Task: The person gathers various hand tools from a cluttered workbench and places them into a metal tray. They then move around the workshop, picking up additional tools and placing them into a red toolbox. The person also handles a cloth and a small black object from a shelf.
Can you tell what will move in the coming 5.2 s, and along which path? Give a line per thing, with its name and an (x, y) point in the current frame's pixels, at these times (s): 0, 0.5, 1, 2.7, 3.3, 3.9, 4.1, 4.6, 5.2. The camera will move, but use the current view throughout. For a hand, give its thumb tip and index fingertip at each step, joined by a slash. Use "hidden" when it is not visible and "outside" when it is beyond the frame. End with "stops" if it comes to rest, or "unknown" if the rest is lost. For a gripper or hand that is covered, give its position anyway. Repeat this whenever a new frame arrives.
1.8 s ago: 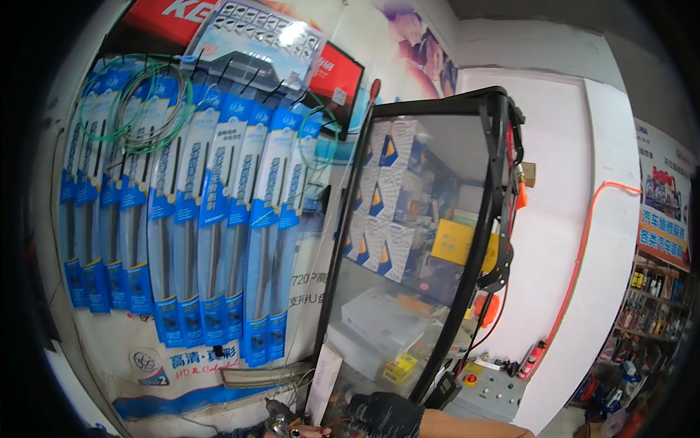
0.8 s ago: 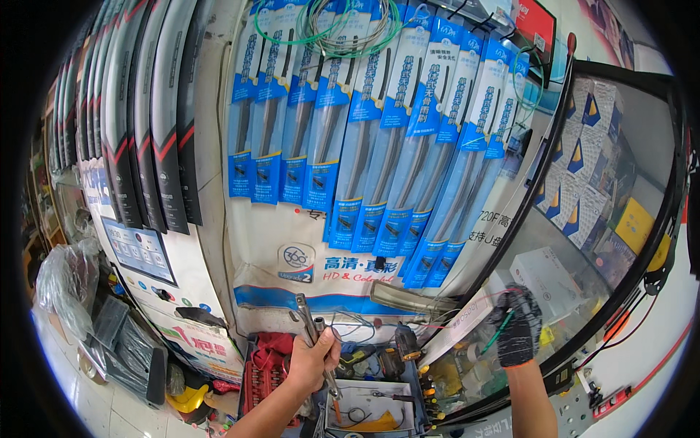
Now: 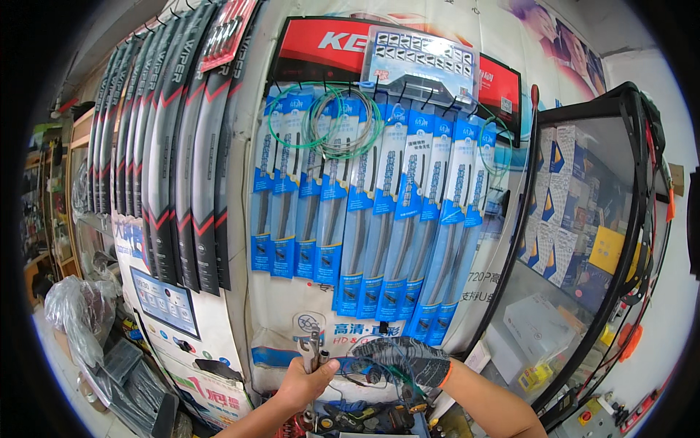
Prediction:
bunch of metal wrenches: (311, 367) (277, 376) (219, 379) outside outside outside outside outside outside
green-handled tool with thin wire: (400, 376) (369, 364) hidden hidden hidden hidden hidden hidden hidden
left hand: (336, 361)/(326, 376) (306, 379)/(300, 390) (238, 370)/(244, 363) outside outside outside outside outside outside
right hand: (369, 355)/(353, 358) (342, 334)/(324, 343) (276, 257)/(281, 265) outside outside outside outside outside outside

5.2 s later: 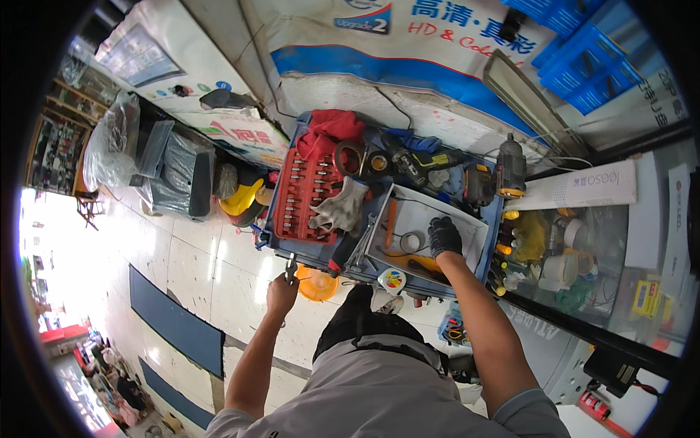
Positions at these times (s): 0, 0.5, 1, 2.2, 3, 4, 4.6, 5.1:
bunch of metal wrenches: (288, 279) (290, 259) (334, 307) (529, 353) (539, 349) (514, 346) (511, 371) (392, 386)
left hand: (296, 279)/(291, 281) (300, 262)/(292, 263) (352, 305)/(350, 299) (527, 364)/(526, 357) (542, 357)/(540, 345) (512, 355)/(513, 350) (516, 378)/(520, 363) (393, 388)/(394, 380)
right hand: (431, 230)/(432, 225) (451, 259)/(445, 251) (482, 323)/(473, 313) (531, 369)/(525, 362) (587, 343)/(586, 338) (628, 306)/(629, 298) (548, 350)/(542, 346) (404, 381)/(391, 376)

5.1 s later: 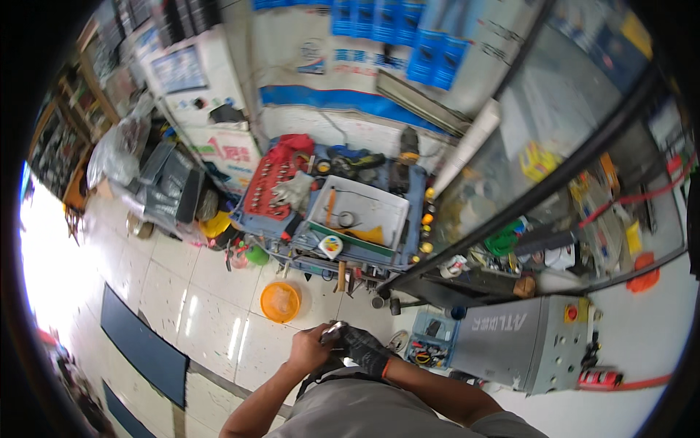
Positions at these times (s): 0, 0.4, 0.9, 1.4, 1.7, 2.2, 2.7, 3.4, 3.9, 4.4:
bunch of metal wrenches: (331, 336) (203, 353) (229, 342) (249, 305) (248, 296) (247, 281) (243, 262) (248, 267) (246, 263) (237, 262)
thin black cable ties: hidden (341, 224) (341, 224) (341, 224) (335, 225) (376, 224) (380, 242) (373, 229) hidden hidden
left hand: (332, 339)/(332, 329) (206, 350)/(205, 345) (236, 334)/(237, 334) (258, 301)/(260, 302) (259, 290)/(260, 292) (256, 279)/(257, 279) (253, 260)/(254, 261) (257, 263)/(257, 265) (254, 261)/(255, 263) (245, 262)/(247, 263)
right hand: (341, 327)/(330, 327) (336, 318)/(336, 307) (359, 243)/(360, 240) (371, 216)/(370, 216) (342, 235)/(340, 235) (384, 212)/(386, 209) (390, 243)/(392, 242) (375, 223)/(378, 222) (337, 226)/(340, 228) (343, 221)/(346, 222)

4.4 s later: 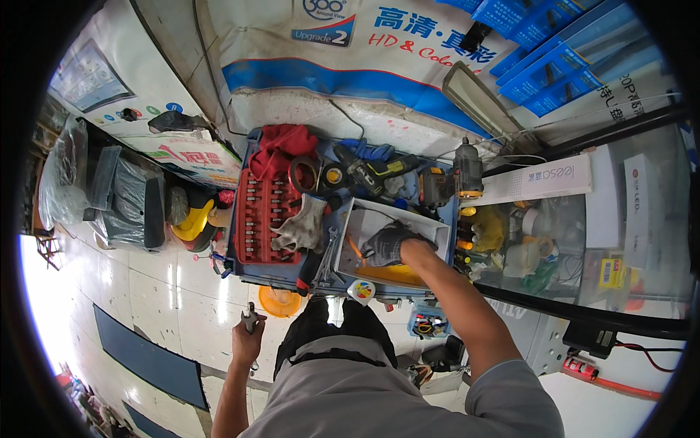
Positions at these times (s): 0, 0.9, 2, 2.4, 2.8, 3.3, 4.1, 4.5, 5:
bunch of metal wrenches: (250, 325) (243, 319) (240, 309) (243, 315) (241, 317) (283, 315) (432, 343) (417, 324) (462, 345)
thin black cable ties: hidden (360, 217) (358, 209) (350, 207) (356, 206) (435, 342) hidden hidden hidden
left hand: (261, 323)/(262, 321) (252, 319)/(254, 318) (252, 310)/(253, 309) (254, 317)/(255, 316) (253, 318)/(253, 316) (296, 317)/(297, 315) (436, 350)/(431, 347) (422, 334)/(413, 326) (465, 350)/(460, 346)
right hand: (373, 259)/(373, 254) (367, 217)/(367, 214) (351, 208)/(360, 211) (343, 206)/(349, 207) (353, 202)/(353, 206) (455, 293)/(456, 302) (444, 395)/(440, 402) (429, 400)/(427, 407) (474, 371)/(470, 370)

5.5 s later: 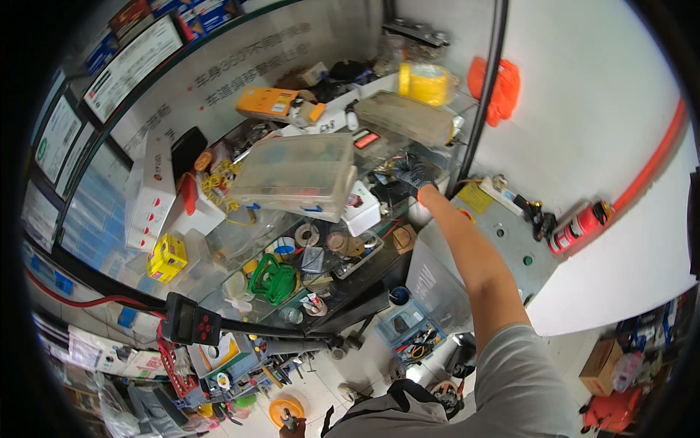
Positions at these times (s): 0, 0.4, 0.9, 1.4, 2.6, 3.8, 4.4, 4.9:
bunch of metal wrenches: (289, 420) outside outside (291, 436) outside outside (196, 409) (182, 415)
yellow plastic scraper: (226, 355) (226, 355) (226, 355) (226, 355) (226, 355) (234, 361) (195, 402) (189, 414)
left hand: (304, 421)/(297, 421) outside outside outside outside (229, 434)/(233, 435) (196, 398)/(203, 402) (186, 408)/(190, 408)
right hand: (401, 169)/(401, 175) (396, 160)/(398, 165) (380, 187)/(377, 197) (360, 253)/(358, 236) (328, 140)/(321, 149) (240, 349)/(242, 349) (202, 406)/(206, 401) (240, 338)/(238, 332)

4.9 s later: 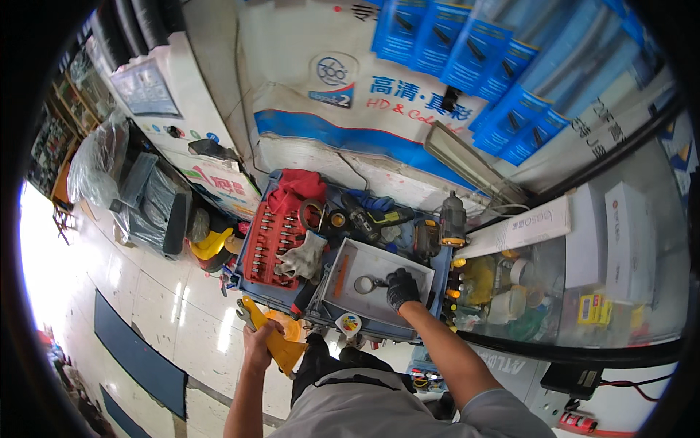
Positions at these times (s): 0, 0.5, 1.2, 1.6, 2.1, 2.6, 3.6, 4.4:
bunch of metal wrenches: (249, 323) (225, 300) (225, 279) (273, 259) (334, 286) (313, 284) (319, 297) (236, 431)
white tray with green sides: (378, 284) (378, 284) (378, 284) (378, 284) (378, 284) (377, 284) (370, 285) (266, 371)
yellow plastic scraper: (276, 342) (246, 325) (239, 309) (282, 286) (340, 301) (387, 324) (412, 368) (393, 383)
orange utility knife: (341, 275) (341, 275) (362, 285) (388, 318) hidden hidden hidden hidden
black-handled hand tool: (387, 284) (375, 286) (372, 298) (385, 344) (383, 348) (382, 351) (404, 388) (404, 399)
small gray tape ring: (364, 285) (360, 289) (357, 277) (386, 316) hidden hidden (429, 372) (406, 386)
left hand: (271, 325)/(275, 325) (244, 310)/(246, 310) (244, 292)/(245, 291) (293, 260)/(294, 263) (359, 283)/(357, 288) (337, 285)/(335, 284) (320, 305)/(316, 295) (233, 426)/(237, 424)
right hand: (392, 288)/(389, 277) (366, 284)/(376, 282) (358, 271)/(357, 275) (384, 316)/(385, 315) (345, 297)/(346, 295) (401, 322)/(398, 324) (424, 372)/(425, 368) (401, 382)/(395, 372)

